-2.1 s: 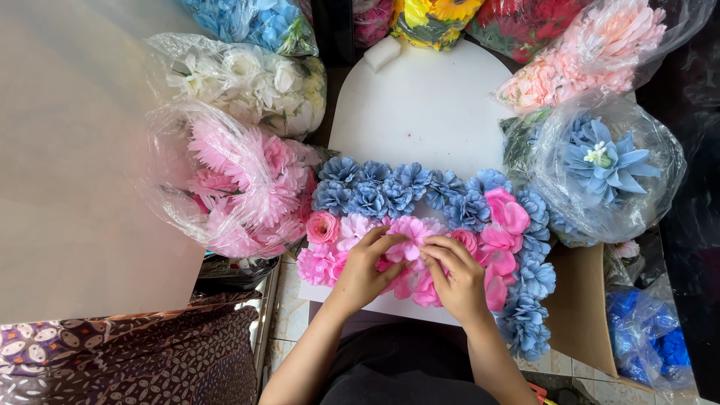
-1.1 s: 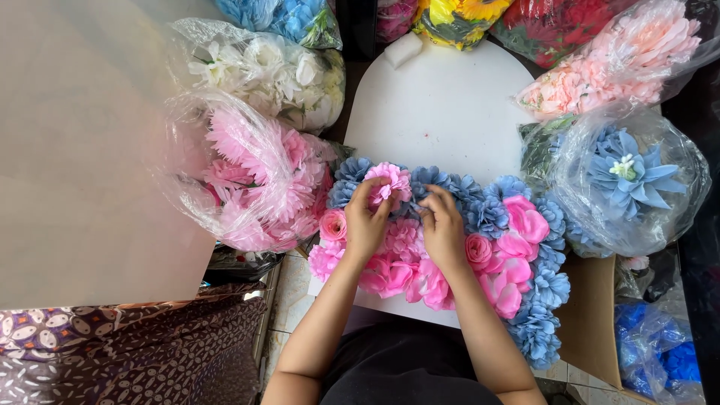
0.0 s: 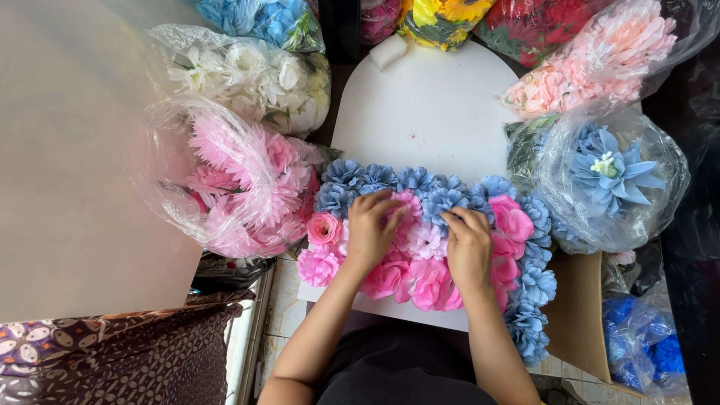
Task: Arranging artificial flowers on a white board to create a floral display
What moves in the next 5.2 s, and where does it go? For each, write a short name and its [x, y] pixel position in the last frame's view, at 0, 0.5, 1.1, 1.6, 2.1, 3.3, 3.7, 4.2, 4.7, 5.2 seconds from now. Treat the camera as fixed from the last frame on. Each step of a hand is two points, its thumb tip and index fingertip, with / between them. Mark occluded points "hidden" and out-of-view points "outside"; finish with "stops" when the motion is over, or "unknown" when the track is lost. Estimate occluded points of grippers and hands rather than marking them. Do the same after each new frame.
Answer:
left hand: [404, 207]/[402, 205] [341, 228]/[342, 228] [340, 238]/[336, 232] [426, 292]/[424, 273] [407, 271]/[405, 254] [406, 283]/[415, 264] [319, 246]/[315, 237] [320, 242]/[304, 224] [322, 236]/[324, 223] [308, 220]/[323, 228]
right hand: [452, 222]/[442, 214] [443, 228]/[433, 220] [490, 256]/[484, 239] [431, 306]/[452, 272] [478, 290]/[481, 279] [493, 277]/[500, 257] [492, 264]/[509, 233] [537, 270]/[552, 249] [467, 254]/[468, 228] [498, 266]/[496, 239]

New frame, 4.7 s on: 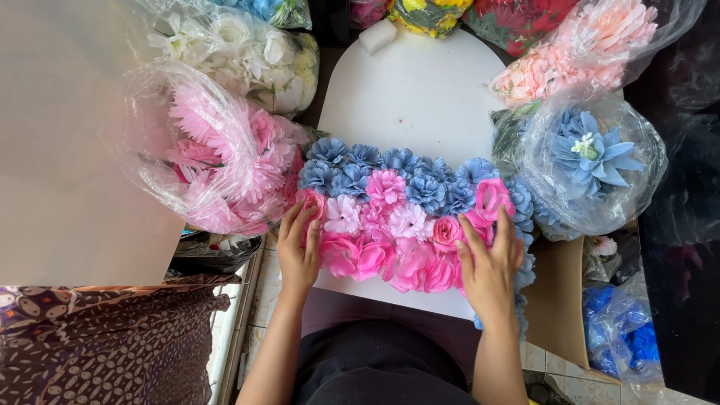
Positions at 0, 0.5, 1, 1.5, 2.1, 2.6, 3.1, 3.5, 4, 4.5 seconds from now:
left hand: [316, 220]/[318, 208] [302, 205]/[316, 213] [293, 213]/[307, 210] [290, 216]/[302, 206] [328, 225]/[327, 220] [396, 284]/[399, 271] [330, 248]/[327, 233] [302, 249]/[295, 235] [389, 282]/[390, 264] [357, 263]/[357, 262]
right hand: [458, 240]/[459, 215] [488, 255]/[487, 229] [484, 254]/[476, 224] [489, 255]/[488, 230] [446, 272]/[458, 247] [422, 285]/[416, 275] [485, 281]/[494, 269] [407, 293]/[423, 267] [410, 285]/[403, 281] [441, 272]/[432, 278]

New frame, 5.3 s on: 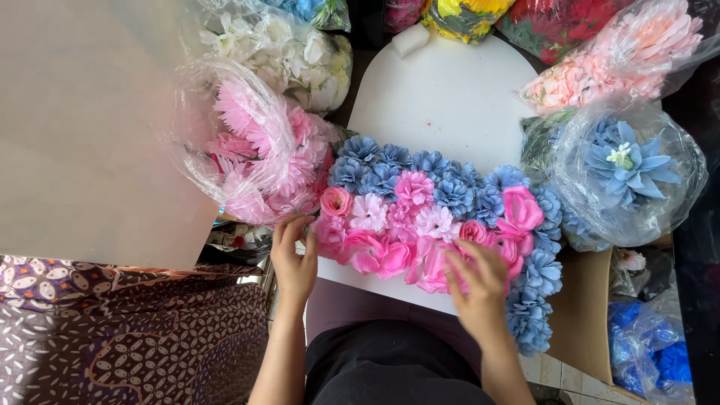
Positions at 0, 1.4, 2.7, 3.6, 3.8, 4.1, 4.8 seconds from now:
ruffled pink artificial flower: [414, 189] [425, 187] [389, 145] [525, 175] [528, 188] [522, 196] [535, 188]
left hand: [315, 232]/[312, 220] [402, 188]/[423, 184] [375, 145]/[367, 130] [515, 177]/[513, 172] [516, 189]/[516, 185] [513, 196]/[514, 192] [374, 207]/[378, 195]
right hand: [444, 266]/[445, 249] [504, 191]/[513, 187] [436, 193]/[445, 177] [503, 237]/[503, 227] [505, 237]/[505, 226] [508, 235]/[507, 224] [487, 261]/[510, 227]

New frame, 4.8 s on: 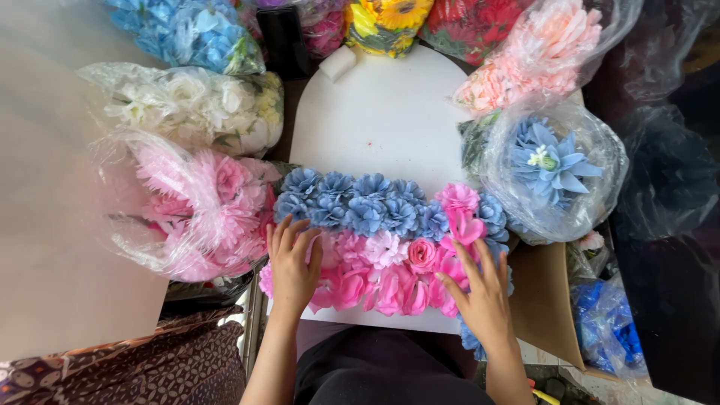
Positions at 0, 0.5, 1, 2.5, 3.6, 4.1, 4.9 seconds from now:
small dusty blue artificial flower: [432, 218] [432, 218] [432, 218] [432, 218] [432, 218] [441, 220] [453, 196]
left hand: [318, 243]/[319, 231] [310, 258]/[308, 245] [306, 267]/[304, 260] [335, 259]/[322, 237] [422, 224]/[428, 206] [437, 213]/[430, 209] [436, 199]/[438, 189]
right hand: [439, 277]/[454, 241] [426, 277]/[440, 245] [410, 281]/[428, 247] [357, 268]/[369, 240] [438, 267]/[452, 239] [437, 269]/[454, 243] [438, 273]/[455, 247]

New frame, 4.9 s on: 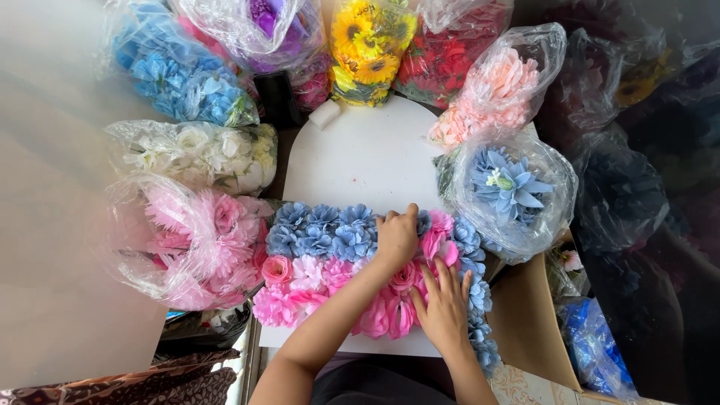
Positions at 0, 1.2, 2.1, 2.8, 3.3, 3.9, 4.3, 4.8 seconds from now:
dusty blue artificial flower: hidden [382, 233] [391, 246] [391, 246] [390, 239] [392, 239] [402, 246] [399, 244]
left hand: [409, 226]/[410, 217] [364, 239]/[369, 228] [373, 237]/[370, 232] [377, 264]/[377, 253] [359, 255]/[366, 243] [357, 257]/[366, 245] [354, 251]/[362, 234] [368, 253]/[368, 242]
right hand: [411, 290]/[424, 265] [414, 291]/[419, 269] [422, 293]/[433, 266] [402, 293]/[409, 263] [399, 257]/[395, 248] [408, 252]/[407, 246] [415, 258]/[413, 256] [413, 258]/[411, 255]

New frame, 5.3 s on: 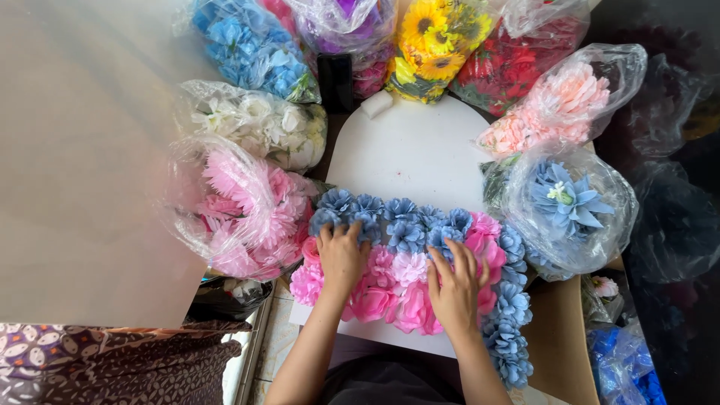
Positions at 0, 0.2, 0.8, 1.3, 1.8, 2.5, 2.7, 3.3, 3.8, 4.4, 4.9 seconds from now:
left hand: [365, 242]/[358, 220] [365, 240]/[365, 231] [372, 238]/[373, 237] [361, 232]/[356, 225] [338, 247]/[338, 229] [346, 242]/[349, 228] [347, 240]/[350, 227] [345, 232]/[343, 217] [346, 232]/[340, 221] [341, 236]/[339, 227] [349, 241]/[339, 225]
right hand: [428, 264]/[430, 247] [403, 263]/[402, 246] [401, 264]/[403, 252] [412, 278]/[420, 252] [425, 299]/[439, 269] [398, 260]/[405, 237] [371, 269]/[378, 238] [378, 272]/[377, 242] [379, 274]/[377, 242] [379, 278]/[380, 248] [421, 298]/[442, 261]

